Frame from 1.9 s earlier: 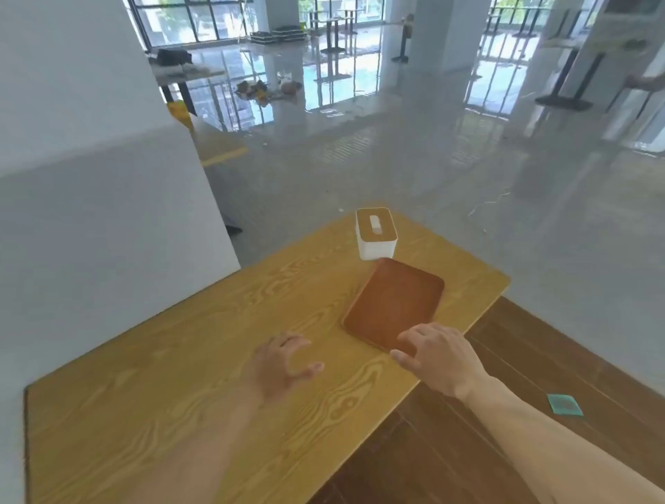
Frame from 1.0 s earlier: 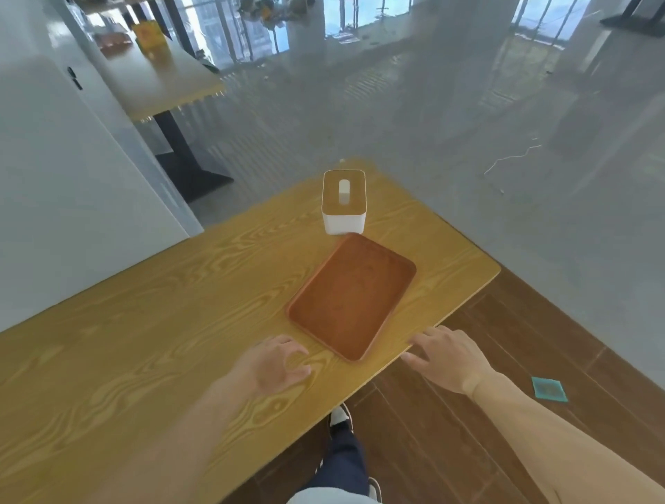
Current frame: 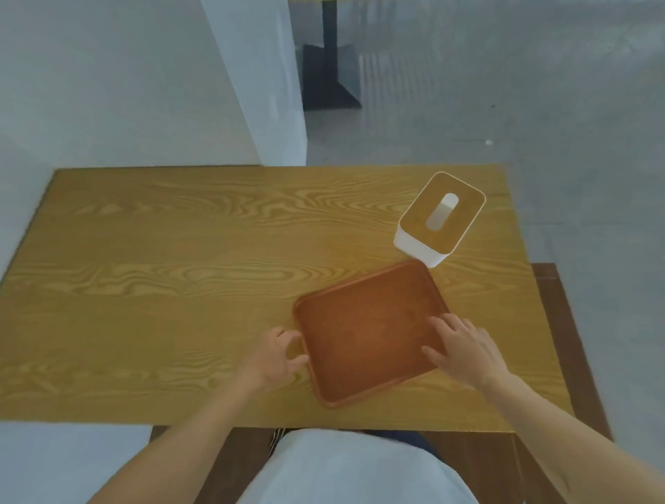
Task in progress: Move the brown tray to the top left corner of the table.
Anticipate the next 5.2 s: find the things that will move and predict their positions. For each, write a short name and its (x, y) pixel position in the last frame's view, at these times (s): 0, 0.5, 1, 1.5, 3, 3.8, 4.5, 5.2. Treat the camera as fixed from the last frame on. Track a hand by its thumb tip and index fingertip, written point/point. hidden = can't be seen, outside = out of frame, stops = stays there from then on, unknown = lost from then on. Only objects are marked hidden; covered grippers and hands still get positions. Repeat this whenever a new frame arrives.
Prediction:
brown rectangular tray: (372, 331) (378, 328) (373, 329) (308, 317) (101, 284) (183, 221) (203, 202) (200, 201)
left hand: (307, 353)/(298, 333) (317, 345)/(295, 315) (300, 364)/(286, 330) (239, 380)/(214, 347) (12, 339)/outside (112, 235)/(116, 204) (144, 207)/(160, 192) (148, 202)/(152, 193)
right hand: (424, 344)/(432, 313) (446, 357)/(470, 345) (436, 359)/(452, 346) (378, 334)/(393, 306) (172, 299)/(201, 277) (223, 254)/(249, 250) (231, 237)/(254, 245) (227, 233)/(258, 243)

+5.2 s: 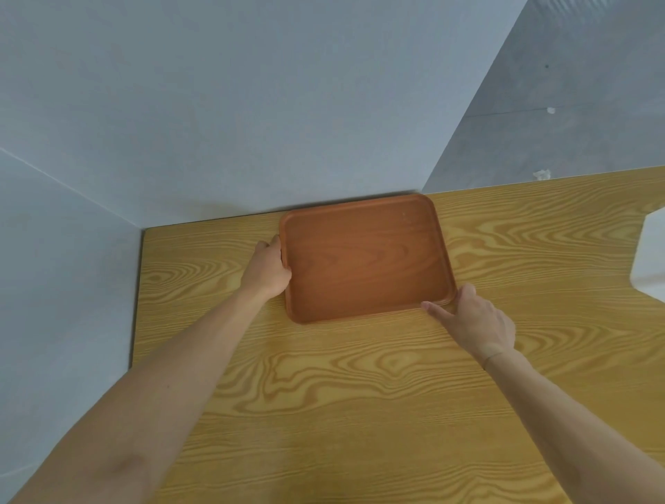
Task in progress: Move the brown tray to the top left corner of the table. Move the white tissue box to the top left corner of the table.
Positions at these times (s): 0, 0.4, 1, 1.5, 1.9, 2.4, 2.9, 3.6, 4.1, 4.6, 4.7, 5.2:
white tissue box with wooden lid: (652, 255) (652, 255) (652, 255) (652, 255) (652, 255) (652, 255) (652, 255) (652, 255) (652, 255) (655, 249) (647, 251) (637, 251)
left hand: (289, 265)/(284, 248) (316, 321)/(280, 280) (315, 315)/(283, 273) (311, 336)/(278, 295) (329, 385)/(315, 354) outside/(559, 453) outside outside outside outside outside outside
right hand: (425, 301)/(461, 307) (426, 310)/(460, 269) (430, 301)/(461, 265) (435, 316)/(466, 285) (446, 409)/(454, 374) outside outside outside outside outside outside outside

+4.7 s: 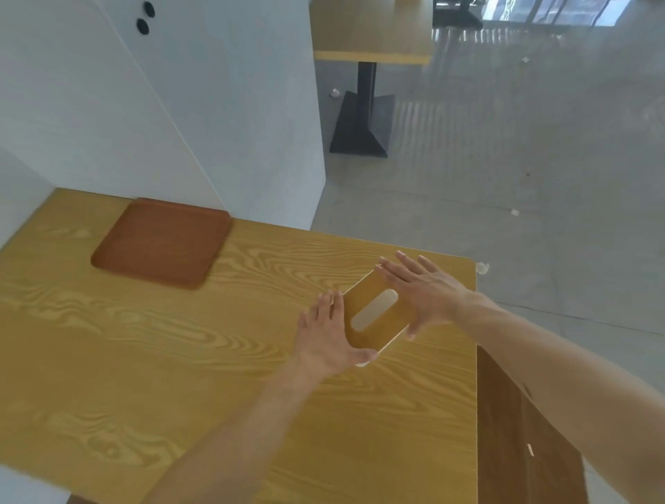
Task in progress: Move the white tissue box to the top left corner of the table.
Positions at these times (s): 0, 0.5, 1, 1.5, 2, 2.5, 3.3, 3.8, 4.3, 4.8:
white tissue box with wooden lid: (374, 313) (374, 313) (355, 322) (235, 363) outside outside (39, 313) (33, 289) (21, 278) (36, 275)
left hand: (376, 351)/(333, 287) (378, 362)/(337, 293) (332, 371)/(325, 288) (174, 440)/(171, 336) outside outside outside outside outside outside
right hand: (406, 338)/(379, 261) (404, 340)/(369, 265) (368, 362)/(365, 277) (212, 431)/(220, 323) outside outside outside/(21, 270) outside/(20, 254) outside outside/(0, 281)

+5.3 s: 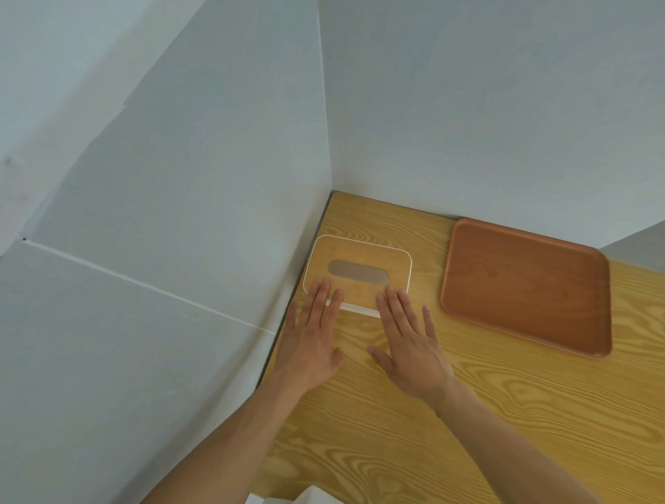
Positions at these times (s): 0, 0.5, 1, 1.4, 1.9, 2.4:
white tissue box with wooden lid: (357, 274) (362, 241) (362, 225) (362, 217) (361, 207) (364, 201)
left hand: (342, 344)/(336, 286) (353, 293)/(342, 247) (350, 275)/(344, 231) (349, 267)/(343, 222) (349, 256)/(343, 211) (353, 246)/(346, 203)
right hand: (370, 342)/(385, 293) (369, 298)/(386, 254) (369, 281)/(386, 237) (368, 273)/(384, 228) (366, 263)/(383, 217) (370, 255)/(384, 211)

